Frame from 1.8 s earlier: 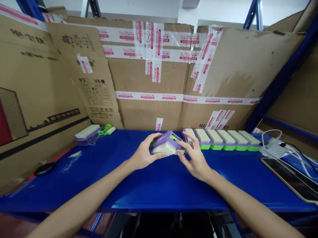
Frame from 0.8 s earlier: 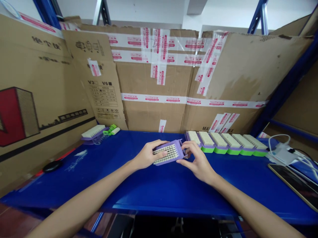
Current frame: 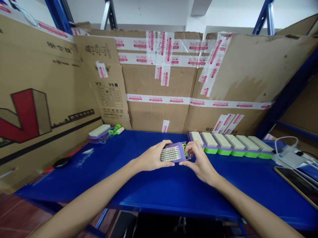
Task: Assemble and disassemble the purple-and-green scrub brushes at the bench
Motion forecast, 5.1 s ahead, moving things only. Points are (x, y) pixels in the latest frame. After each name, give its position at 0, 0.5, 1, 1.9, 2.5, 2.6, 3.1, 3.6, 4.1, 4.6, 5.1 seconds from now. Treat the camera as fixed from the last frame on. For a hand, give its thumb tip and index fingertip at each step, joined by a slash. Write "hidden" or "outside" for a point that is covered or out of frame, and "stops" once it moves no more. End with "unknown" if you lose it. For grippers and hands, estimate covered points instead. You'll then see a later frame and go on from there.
purple-and-green scrub brush: (172, 153) (173, 153) (173, 153) (173, 154) (168, 158) (167, 158) (167, 159) (167, 159) (166, 159) (165, 158) (168, 157)
green pusher plate with metal spring: (185, 149) (186, 151) (186, 151) (186, 151) (181, 155) (181, 155) (181, 156) stops
left hand: (174, 165)/(173, 144) (175, 162)/(174, 144) (173, 158)/(174, 145) (169, 153)/(172, 145) (172, 160)/(168, 149) (172, 159)/(167, 151) (172, 159)/(164, 153) (170, 155)/(163, 154) (169, 154)/(162, 153) (166, 149)/(161, 150) (169, 159)/(170, 147)
right hand: (179, 161)/(185, 153) (179, 160)/(186, 153) (180, 158)/(188, 154) (179, 160)/(184, 142) (175, 167)/(178, 150) (175, 167)/(178, 150) (176, 165)/(178, 149) (175, 166)/(178, 150) (173, 167)/(178, 151) stops

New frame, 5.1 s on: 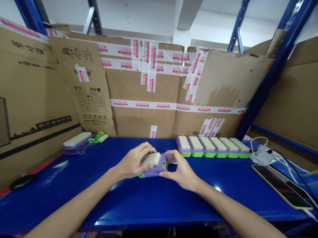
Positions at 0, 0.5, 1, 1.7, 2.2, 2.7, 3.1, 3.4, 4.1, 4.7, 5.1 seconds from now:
purple-and-green scrub brush: (153, 164) (154, 162) (155, 161) (156, 158) stops
left hand: (153, 167)/(156, 153) (157, 173)/(158, 153) (156, 176)/(157, 153) (156, 168)/(158, 145) (155, 167)/(154, 141) (155, 163)/(150, 139) (154, 165)/(152, 142) (154, 165)/(152, 142) (154, 165)/(150, 141) (154, 165)/(147, 138) (154, 170)/(148, 141)
right hand: (157, 175)/(164, 157) (158, 174)/(164, 156) (159, 171)/(165, 154) (167, 158)/(167, 153) stops

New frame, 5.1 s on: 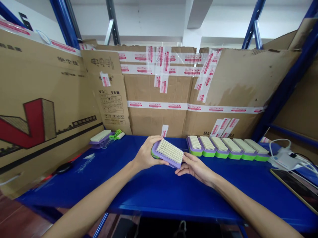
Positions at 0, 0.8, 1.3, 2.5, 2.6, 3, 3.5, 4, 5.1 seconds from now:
purple-and-green scrub brush: (168, 153) (166, 146) (166, 146) (165, 144) (165, 144) (166, 143) (166, 144) (167, 149) (167, 150)
left hand: (168, 166)/(162, 139) (167, 155)/(159, 134) (166, 154)/(159, 134) (161, 143)/(154, 129) (160, 141)/(154, 130) (160, 139)/(157, 135) (162, 140)/(158, 137) (168, 154)/(159, 139) (171, 162)/(160, 140)
right hand: (180, 154)/(177, 157) (183, 153)/(181, 148) (181, 156)/(179, 150) (181, 157)/(177, 150) (181, 156)/(178, 148) (181, 155)/(179, 147) (179, 157)/(178, 153) (176, 162)/(173, 158) (180, 158)/(178, 155)

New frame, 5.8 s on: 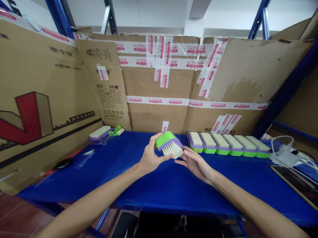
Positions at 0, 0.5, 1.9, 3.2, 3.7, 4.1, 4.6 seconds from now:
purple-and-green scrub brush: (169, 145) (168, 148) (168, 152) (164, 144) (161, 144) (163, 148) (162, 149)
left hand: (173, 155)/(162, 134) (175, 161)/(170, 133) (177, 165)/(171, 141) (171, 153)/(161, 133) (170, 152)/(160, 134) (172, 159)/(161, 137) (172, 159)/(160, 136)
right hand: (183, 150)/(178, 149) (185, 147)/(178, 149) (186, 145)/(174, 151) (181, 142)/(164, 148) (184, 140)/(165, 147) (183, 140)/(165, 148) (183, 140)/(166, 145)

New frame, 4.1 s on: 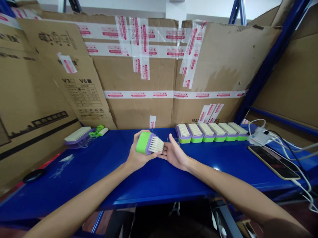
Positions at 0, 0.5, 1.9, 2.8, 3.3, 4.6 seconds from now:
purple-and-green scrub brush: (150, 143) (148, 144) (150, 142) (150, 142) (148, 142) (142, 140)
left hand: (159, 153)/(146, 133) (159, 153)/(145, 132) (162, 153)/(148, 131) (161, 151)/(148, 130) (159, 152)/(145, 129) (154, 146)/(141, 131)
right hand: (169, 133)/(152, 143) (169, 133)/(153, 140) (165, 136)/(151, 140) (163, 136)/(150, 141) (165, 135)/(151, 142) (165, 135)/(153, 144)

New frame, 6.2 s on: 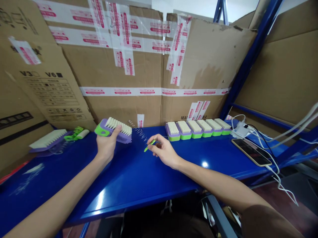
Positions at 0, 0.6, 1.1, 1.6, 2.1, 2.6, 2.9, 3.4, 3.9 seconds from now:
green pusher plate with metal spring: (148, 145) (149, 144) (150, 144) (155, 140) (153, 144) (151, 151) (151, 151) (155, 148) (149, 156)
right hand: (147, 147)/(150, 144) (148, 146)/(152, 141) (149, 144)/(152, 140) (155, 142)/(155, 137) (153, 144)/(152, 138) (153, 154)/(148, 150) (153, 153)/(151, 150) (155, 148)/(153, 144) (152, 150)/(151, 149)

